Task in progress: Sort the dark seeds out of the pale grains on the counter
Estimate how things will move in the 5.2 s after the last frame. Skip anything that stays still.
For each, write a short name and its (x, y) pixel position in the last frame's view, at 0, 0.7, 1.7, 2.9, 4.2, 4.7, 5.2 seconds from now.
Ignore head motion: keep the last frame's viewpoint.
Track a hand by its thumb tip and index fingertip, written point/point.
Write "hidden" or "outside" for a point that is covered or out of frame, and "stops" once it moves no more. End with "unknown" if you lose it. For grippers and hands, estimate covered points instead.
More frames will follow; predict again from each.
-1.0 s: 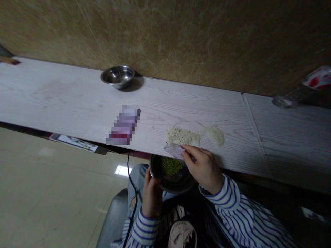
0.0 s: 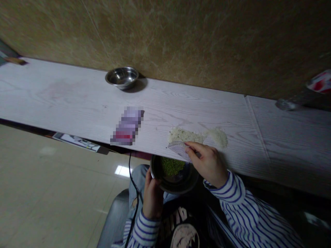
clear plastic protractor: (179, 149) (181, 145) (185, 149) (195, 141) (149, 136) (195, 134) (195, 153)
steel bowl of green mung beans: (175, 172) (174, 172) (172, 172) (174, 171) (150, 171) (159, 175) (166, 175)
left hand: (160, 177)/(158, 167) (161, 177)/(158, 164) (158, 176)/(155, 165) (159, 174)/(157, 162) (133, 179)/(134, 167) (142, 180)/(143, 169) (150, 180)/(149, 165)
right hand: (188, 147)/(180, 144) (188, 144)/(181, 142) (194, 147)/(186, 144) (198, 139)/(192, 137) (147, 128)/(138, 116) (193, 131)/(196, 125) (205, 154)/(197, 150)

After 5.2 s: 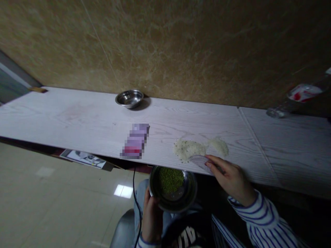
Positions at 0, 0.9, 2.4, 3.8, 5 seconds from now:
clear plastic protractor: (200, 162) (197, 164) (194, 163) (190, 162) (196, 159)
right hand: (208, 162)/(201, 159) (207, 164)/(197, 159) (203, 161)/(194, 158) (198, 160)/(190, 157) (205, 158)/(196, 154)

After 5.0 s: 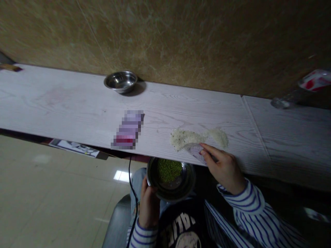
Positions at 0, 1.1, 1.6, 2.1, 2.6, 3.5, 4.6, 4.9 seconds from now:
clear plastic protractor: (194, 150) (203, 148) (195, 151) (192, 152) (192, 152) (194, 149) (190, 152) (189, 153)
right hand: (204, 150)/(195, 145) (210, 147)/(202, 143) (203, 149)/(195, 145) (200, 152)/(192, 148) (199, 151)/(192, 147) (201, 148)/(195, 144) (199, 151)/(192, 147) (198, 153)/(190, 149)

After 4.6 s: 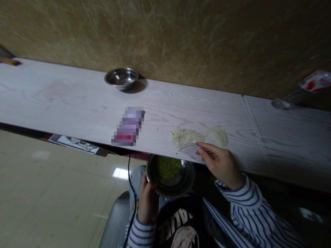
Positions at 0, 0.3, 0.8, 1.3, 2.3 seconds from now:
clear plastic protractor: (190, 150) (189, 151) (182, 149) (198, 141) (184, 141)
right hand: (199, 149)/(192, 145) (198, 150)/(190, 147) (192, 148)/(184, 144) (205, 141)/(199, 136) (191, 139)/(184, 136)

